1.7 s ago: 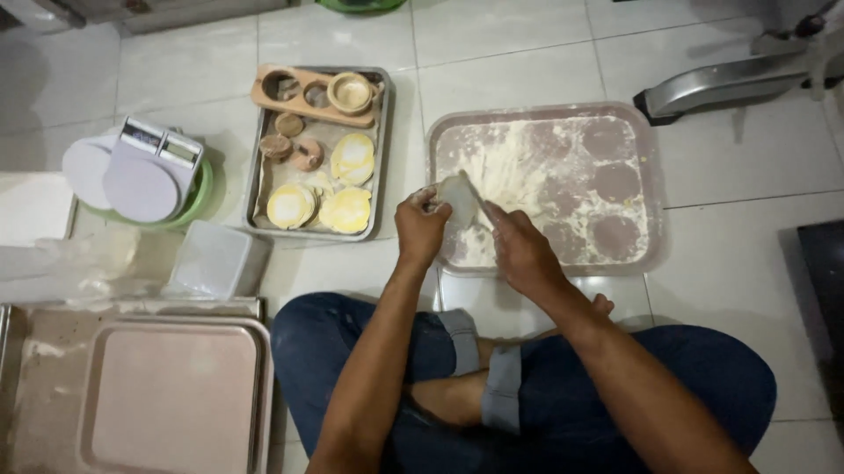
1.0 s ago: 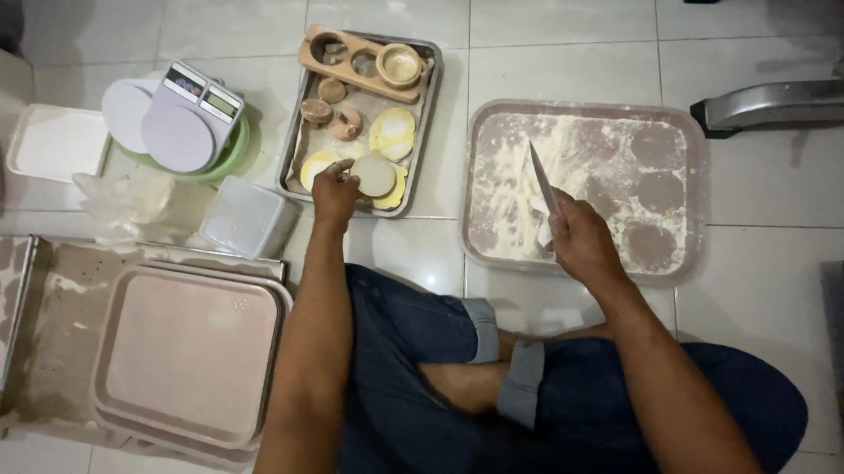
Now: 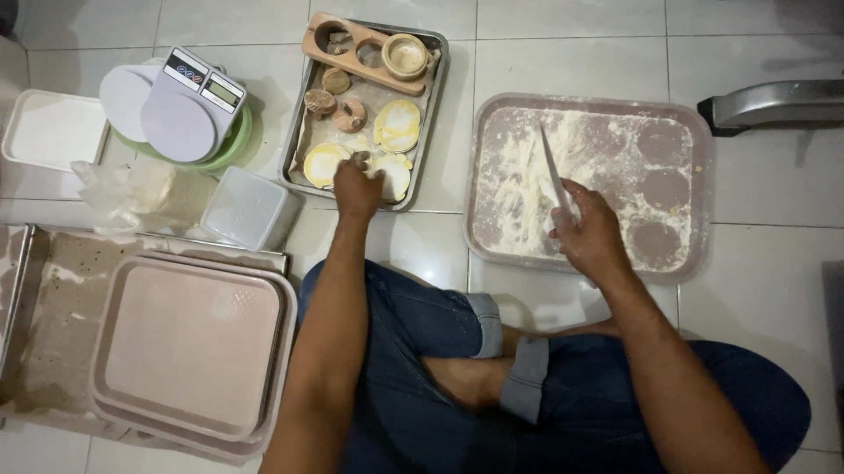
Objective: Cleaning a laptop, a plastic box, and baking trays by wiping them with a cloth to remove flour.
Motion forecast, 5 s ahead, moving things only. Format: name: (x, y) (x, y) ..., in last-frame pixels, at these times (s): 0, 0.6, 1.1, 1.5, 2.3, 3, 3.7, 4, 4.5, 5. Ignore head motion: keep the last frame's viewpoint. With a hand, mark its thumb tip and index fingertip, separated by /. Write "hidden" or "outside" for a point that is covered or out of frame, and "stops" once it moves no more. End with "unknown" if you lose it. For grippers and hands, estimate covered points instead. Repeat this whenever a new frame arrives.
round white dough disc: (390, 176) (422, 179) stops
pink-handled knife: (558, 182) (527, 178) (349, 119) (373, 136) (401, 135) stops
crumpled white cloth: (553, 222) (554, 217) (687, 155) (762, 178) (738, 221) (745, 217) (706, 195) (684, 183) (656, 155) (718, 126)
floury pink plastic tray: (591, 186) (591, 186) (591, 186) (591, 186) (610, 188) (610, 201) (615, 200) (608, 196) (614, 190) (612, 182)
left hand: (379, 175)/(367, 157) (535, 261)/(520, 196) (354, 172)/(340, 145) (375, 182)/(371, 159) (483, 218)/(483, 207) (498, 231)/(491, 192) (500, 233)/(495, 192) (500, 225)/(487, 187) (508, 228)/(496, 181) (508, 224)/(493, 177)
right hand: (560, 210)/(562, 185) (552, 214)/(555, 186) (683, 175)/(695, 145) (781, 180)/(789, 154) (738, 228)/(744, 220) (720, 223)/(725, 217) (693, 220)/(701, 211) (696, 188)/(700, 179) (669, 141)/(679, 147) (723, 131)/(732, 135)

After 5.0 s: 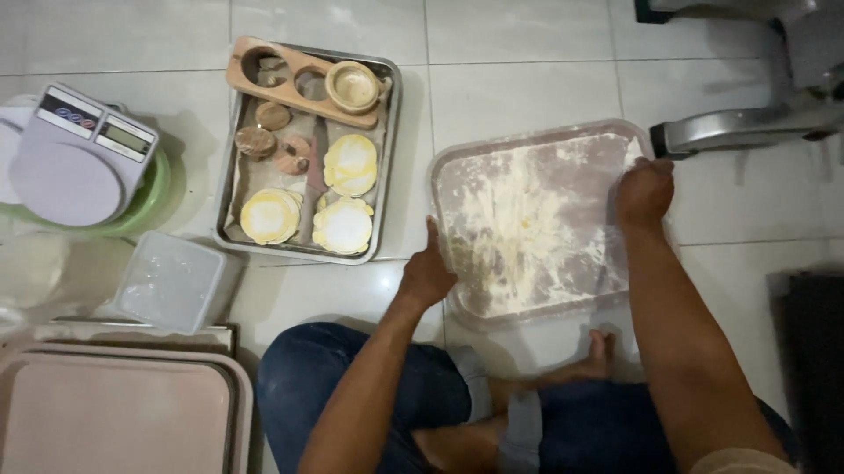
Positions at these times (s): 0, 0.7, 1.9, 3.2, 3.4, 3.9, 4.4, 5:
crumpled white cloth: (636, 155) (527, 159) (584, 126) (444, 176) (506, 174) (593, 169) (586, 154) (545, 145)
left hand: (448, 272)/(427, 220) (447, 272)/(428, 220) (442, 264)/(424, 214) (451, 263)/(433, 215) (452, 267)/(434, 217) (450, 274)/(434, 223) (426, 226)/(429, 200) (436, 222)/(446, 211)
right hand: (641, 161)/(649, 165) (535, 166)/(530, 150) (593, 124)/(596, 115) (450, 182)/(442, 175) (503, 176)/(498, 169) (585, 178)/(585, 170) (593, 159)/(597, 150) (547, 154)/(551, 144)

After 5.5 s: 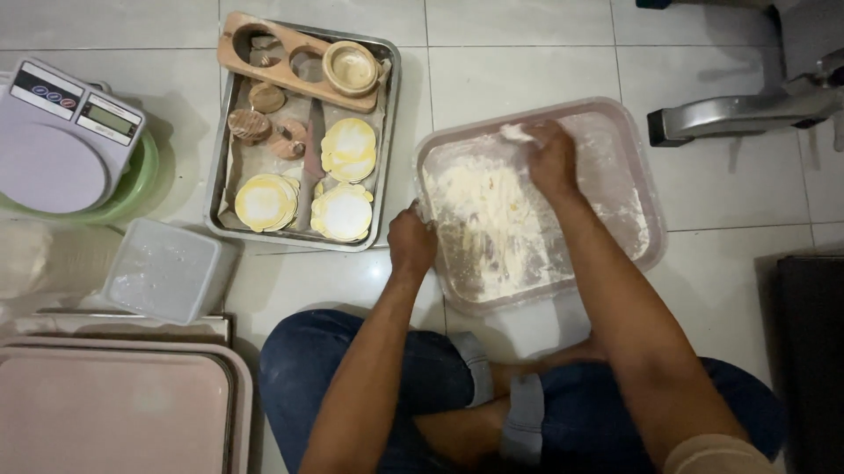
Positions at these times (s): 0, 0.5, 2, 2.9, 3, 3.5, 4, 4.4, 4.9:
crumpled white cloth: (517, 134) (527, 137) (593, 174) (524, 209) (546, 188) (582, 171) (554, 165) (626, 198) (607, 182)
right hand: (524, 146)/(519, 131) (531, 150)/(528, 133) (601, 185)/(600, 171) (518, 216)/(512, 201) (553, 196)/(548, 177) (594, 166)/(601, 170) (573, 163)/(564, 148) (639, 216)/(634, 183) (624, 186)/(608, 169)

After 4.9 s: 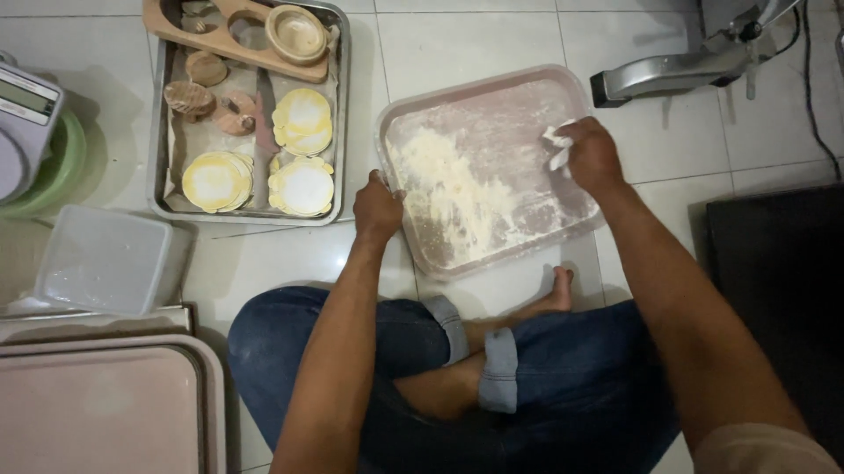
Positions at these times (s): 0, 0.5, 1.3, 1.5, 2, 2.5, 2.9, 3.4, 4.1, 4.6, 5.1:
crumpled white cloth: (558, 146) (530, 155) (540, 219) (541, 195) (505, 210) (534, 216) (549, 208) (543, 189) (530, 192) (491, 194) (489, 173)
left hand: (398, 191)/(383, 184) (401, 194)/(380, 182) (401, 197)/(380, 185) (401, 194)/(387, 185) (405, 225)/(391, 206) (402, 226)/(390, 207) (403, 229)/(389, 206) (401, 231)/(387, 208) (401, 234)/(386, 212) (404, 231)/(390, 206) (401, 226)/(394, 207)
right hand: (573, 149)/(558, 133) (541, 153)/(532, 144) (548, 230)/(542, 214) (551, 207)/(544, 187) (507, 217)/(506, 205) (540, 226)/(542, 214) (559, 217)/(560, 208) (553, 201)/(553, 186) (543, 191)/(543, 181) (509, 198)/(491, 182) (500, 178)/(495, 163)

